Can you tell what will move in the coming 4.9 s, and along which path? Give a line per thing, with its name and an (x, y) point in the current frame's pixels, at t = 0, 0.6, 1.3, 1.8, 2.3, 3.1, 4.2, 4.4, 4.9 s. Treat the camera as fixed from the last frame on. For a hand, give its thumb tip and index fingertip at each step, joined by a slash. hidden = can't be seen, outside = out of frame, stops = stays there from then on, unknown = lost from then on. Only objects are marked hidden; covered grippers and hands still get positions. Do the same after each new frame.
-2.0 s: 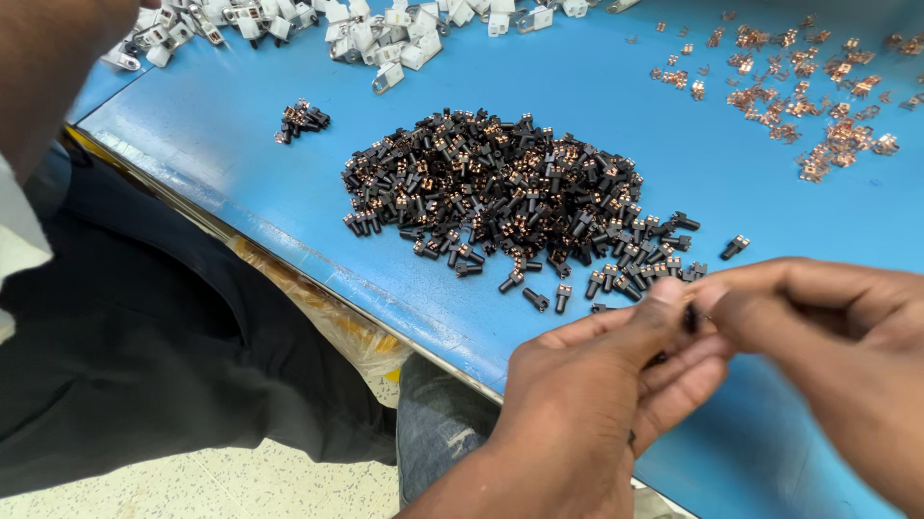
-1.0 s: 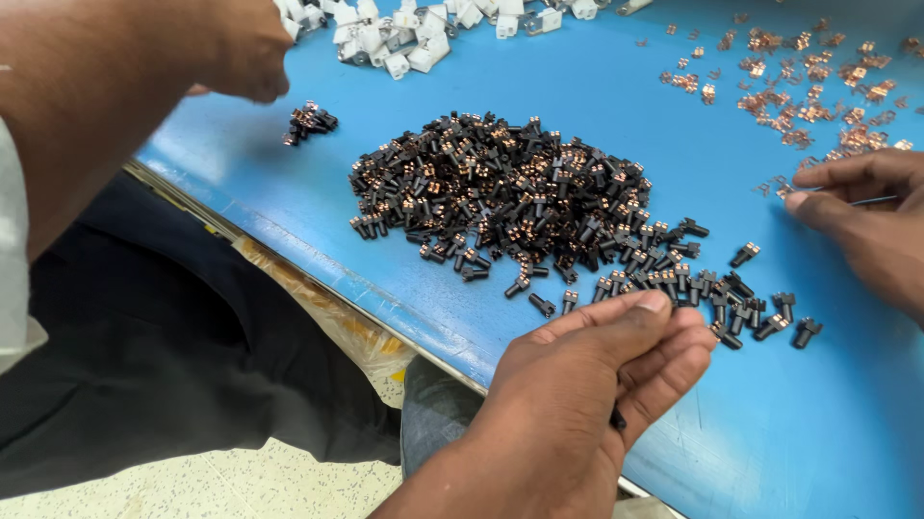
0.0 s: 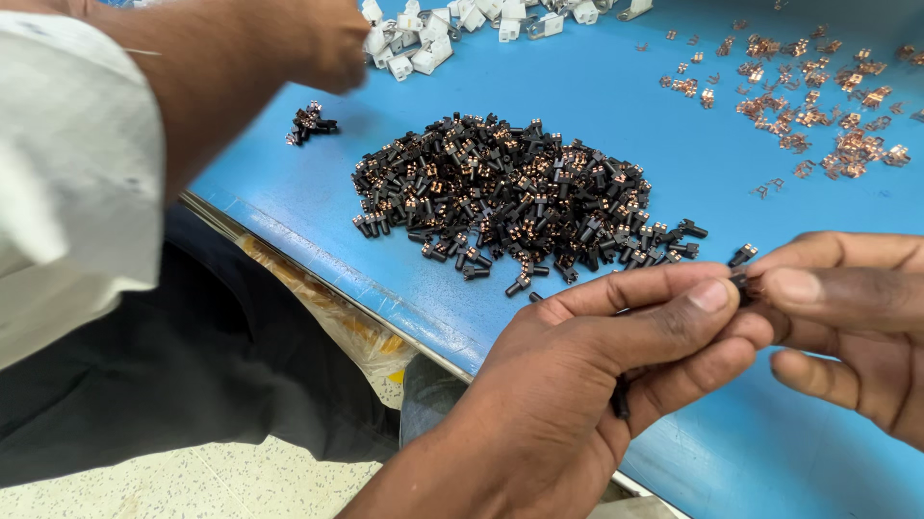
small handful of black plastic parts: (619, 396) (616, 404) (614, 412) (631, 407) (635, 420) (634, 357) (622, 343) (618, 342) hidden
black plastic plunger: (741, 290) (721, 327) (756, 280) (756, 280) (756, 280) (756, 280) (756, 280) (756, 280) hidden
black plastic plunger: hidden hidden hidden hidden (725, 296) (777, 269) stops
small copper clip: (755, 288) (722, 314) (765, 276) (765, 276) (765, 276) (765, 276) (765, 276) (765, 276) hidden
small copper clip: hidden hidden hidden (766, 275) (732, 293) (785, 263) (785, 263) (785, 263) hidden
small copper clip: hidden hidden hidden (776, 184) (776, 184) (776, 184) hidden hidden (767, 243)
left hand: (701, 293)/(722, 290) (689, 314)/(701, 332) (627, 328)/(645, 328) (676, 267)/(715, 311) (686, 275)/(718, 317) (610, 331)/(633, 300) (631, 303)/(647, 308) (622, 304)/(633, 308) (675, 263)/(697, 277)
right hand: (781, 278)/(748, 290) (761, 314)/(756, 308) (761, 200)/(765, 190) (800, 265)/(775, 268) (751, 267)/(705, 269) (787, 267)/(801, 228) (771, 185)/(779, 169) (784, 193)/(786, 190) (817, 234)/(776, 235)

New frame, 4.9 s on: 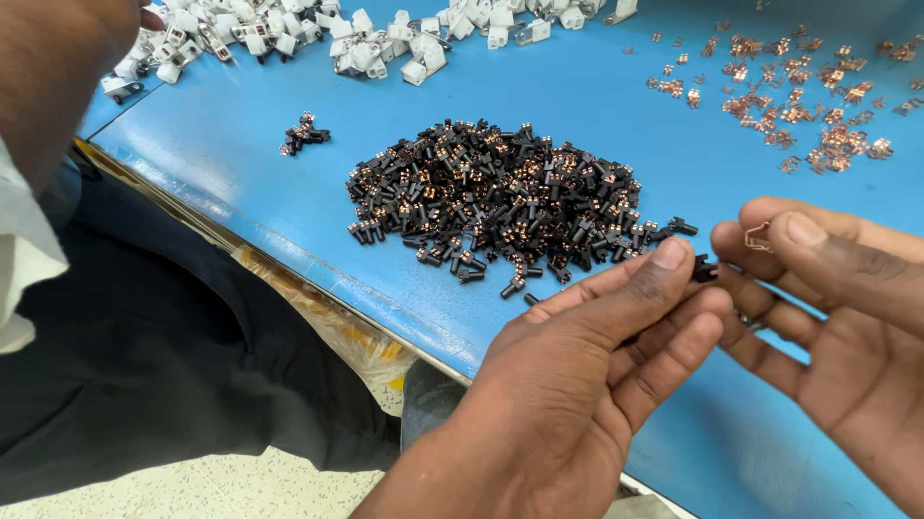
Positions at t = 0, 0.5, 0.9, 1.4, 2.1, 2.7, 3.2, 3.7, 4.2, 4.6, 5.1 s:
black plastic plunger: (703, 268) (719, 249) (768, 268) (822, 288) stops
black plastic plunger: hidden hidden hidden hidden (650, 287) (707, 269) (708, 272) (726, 272) (721, 255) (789, 258) (837, 260)
small copper clip: (756, 238) (735, 243) hidden hidden hidden hidden hidden hidden hidden hidden hidden
small copper clip: hidden hidden hidden (791, 166) (768, 199) (741, 238) (709, 258) (724, 256) hidden hidden hidden
left hand: (666, 259)/(688, 272) (680, 245)/(703, 255) (657, 257)/(672, 261) (602, 268)/(651, 301) (624, 245)/(655, 292) (675, 263)/(706, 287) (681, 256)/(702, 281) (688, 266)/(716, 284) (680, 243)/(718, 264) (647, 274)/(671, 290) (635, 293)/(652, 310)
right hand: (804, 227)/(765, 229) (773, 230)/(729, 232) (706, 279)/(685, 252) (779, 224)/(779, 231) (782, 183)/(798, 189) (782, 256)/(780, 211) (753, 292)/(733, 254) (769, 265)/(731, 262) (758, 273)/(726, 236) (716, 314)/(697, 266) (831, 273)/(831, 255)

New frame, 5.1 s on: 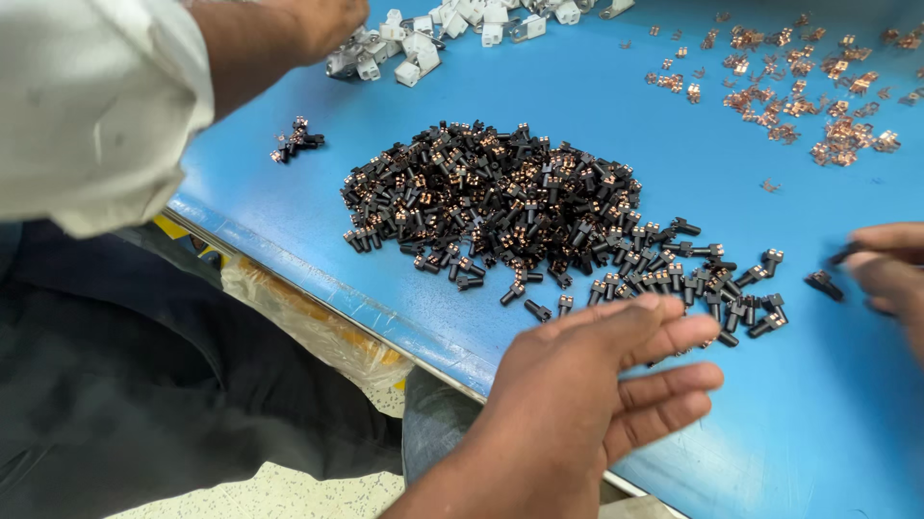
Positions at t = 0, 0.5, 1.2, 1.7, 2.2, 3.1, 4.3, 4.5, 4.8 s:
large handful of black plastic parts: hidden hidden hidden hidden hidden (689, 275) (665, 297) (669, 307) (656, 307)
small copper clip: hidden hidden hidden hidden hidden hidden (803, 224) (782, 227) (771, 208)
left hand: (638, 296)/(656, 312) (406, 21)/(401, 7) (271, 151)/(277, 152) (179, 64)/(171, 68) (481, 32)/(497, 17) (706, 217)/(723, 220) (724, 231)/(742, 242) (728, 225)/(759, 252) (715, 220)/(759, 233)
right hand: (837, 267)/(837, 249) (798, 205)/(793, 196) (812, 184)/(818, 183) (771, 199)/(783, 183) (764, 210)/(774, 204) (779, 174)/(774, 168) (828, 240)/(810, 206) (813, 248)/(800, 208) (804, 240)/(794, 199)

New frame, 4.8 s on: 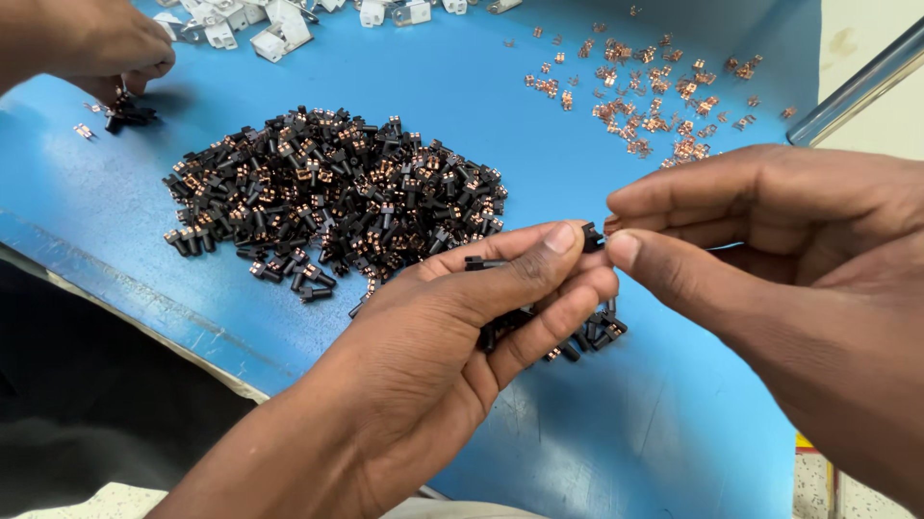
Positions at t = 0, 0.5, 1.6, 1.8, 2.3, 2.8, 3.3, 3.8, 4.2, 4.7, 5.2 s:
large handful of black plastic parts: (505, 320) (493, 338) (488, 350) (468, 342) (476, 349) (480, 372) (483, 362) (499, 368) (484, 364) (473, 342) (477, 353)
black plastic plunger: hidden hidden hidden hidden hidden hidden hidden (578, 265) (548, 278) (612, 254) (612, 254)
black plastic plunger: hidden hidden hidden hidden hidden hidden hidden hidden hidden (510, 309) (541, 280)
small copper clip: hidden hidden hidden hidden hidden (623, 232) (612, 244) (596, 261) hidden hidden hidden
left hand: (556, 235)/(599, 248) (553, 272)/(579, 278) (496, 256)/(542, 287) (492, 259)/(515, 283) (497, 269)/(522, 281) (515, 294)/(531, 291) (524, 282)/(545, 284) (545, 265)/(584, 277) (525, 283)/(550, 295) (489, 281)/(523, 285) (506, 270)/(538, 269)
right hand: (636, 256)/(632, 216) (601, 282)/(589, 235) (656, 162)/(663, 154) (663, 147)/(662, 147) (633, 198)/(637, 182) (660, 246)/(661, 216) (638, 229)/(648, 226) (629, 241)/(578, 261) (576, 292)/(551, 256) (621, 222)/(637, 220) (603, 206)/(609, 204)

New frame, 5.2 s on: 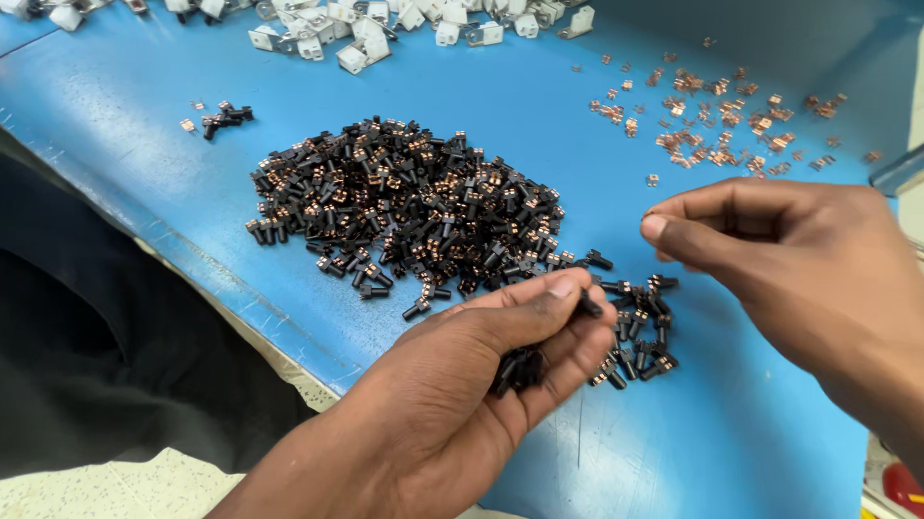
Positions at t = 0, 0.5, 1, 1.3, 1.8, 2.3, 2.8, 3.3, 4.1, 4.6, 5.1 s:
large handful of black plastic parts: (518, 369) (529, 363) (514, 364) (517, 392) (519, 361) (524, 343) (513, 361) (515, 351) (531, 360) (543, 372) (546, 373)
black plastic plunger: (589, 304) (605, 305) (621, 320) (606, 347) (662, 282) stops
black plastic plunger: hidden hidden hidden hidden hidden hidden hidden hidden (596, 298) (622, 292) (623, 290)
small copper clip: (647, 216) (629, 277) (629, 314) (640, 300) (655, 280) (655, 280) (655, 280) hidden hidden hidden hidden
small copper clip: hidden hidden hidden hidden hidden hidden (698, 300) (674, 302) (654, 287) (645, 281) (631, 291)
left hand: (556, 289)/(587, 293) (578, 294)/(605, 284) (582, 305)/(590, 306) (576, 327)/(587, 335) (543, 296)/(574, 308) (541, 284)/(574, 278) (535, 289)/(567, 296) (532, 300)/(557, 298) (568, 285)/(587, 291) (596, 260)/(617, 297) (597, 263)/(614, 306)
right hand: (660, 235)/(666, 235) (655, 302)/(641, 280) (647, 338)/(635, 302) (639, 346)/(634, 320) (654, 180)/(672, 171) (737, 235)/(731, 249) (730, 299)/(702, 291) (714, 304)/(688, 292) (696, 296)/(672, 279) (696, 286)/(649, 278) (667, 282)/(634, 283)

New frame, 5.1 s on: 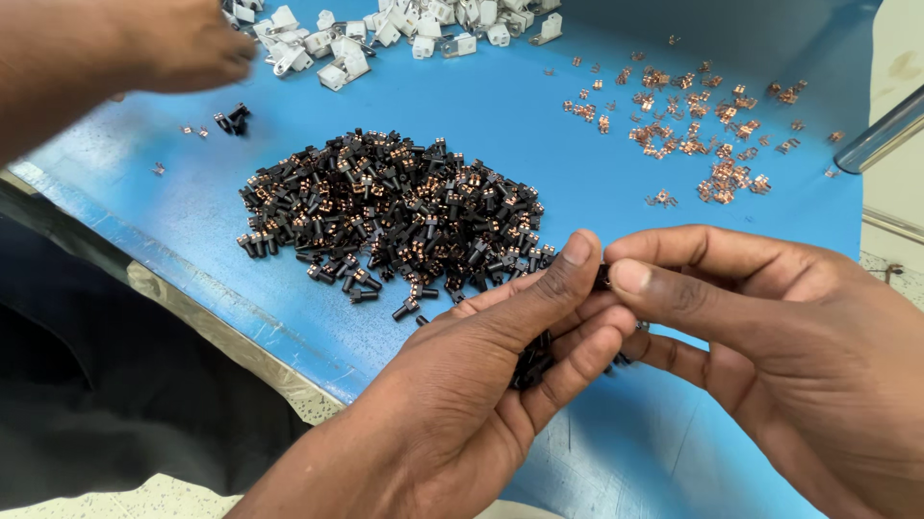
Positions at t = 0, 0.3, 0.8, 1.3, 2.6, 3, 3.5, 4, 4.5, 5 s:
large handful of black plastic parts: (533, 360) (527, 369) (518, 351) (517, 365) (506, 363) (513, 358) (506, 354) (517, 353) (519, 362) (539, 363)
black plastic plunger: (602, 277) (583, 276) hidden hidden hidden hidden hidden hidden hidden hidden
black plastic plunger: hidden hidden hidden (551, 335) (579, 274) (605, 281) hidden hidden hidden hidden
black plastic plunger: hidden hidden hidden hidden hidden hidden hidden (575, 304) (597, 265) (631, 273)
small copper clip: hidden hidden hidden hidden (647, 200) (647, 200) (656, 220) (664, 241) (631, 257) (651, 272)
left hand: (573, 251)/(594, 292) (559, 263)/(578, 300) (524, 288)/(560, 291) (529, 312)/(562, 303) (552, 270)/(580, 277) (520, 303)/(554, 304) (521, 293)/(556, 302) (554, 278)/(585, 284) (556, 265)/(581, 267) (584, 275)/(616, 279)
right hand: (643, 266)/(614, 270) (602, 298)/(594, 275) (678, 248)/(687, 242) (670, 203)/(678, 189) (612, 279)/(594, 257) (642, 278)/(646, 278) (649, 229)/(657, 221) (691, 245)/(673, 228) (675, 255)/(637, 252) (689, 255)/(660, 264)

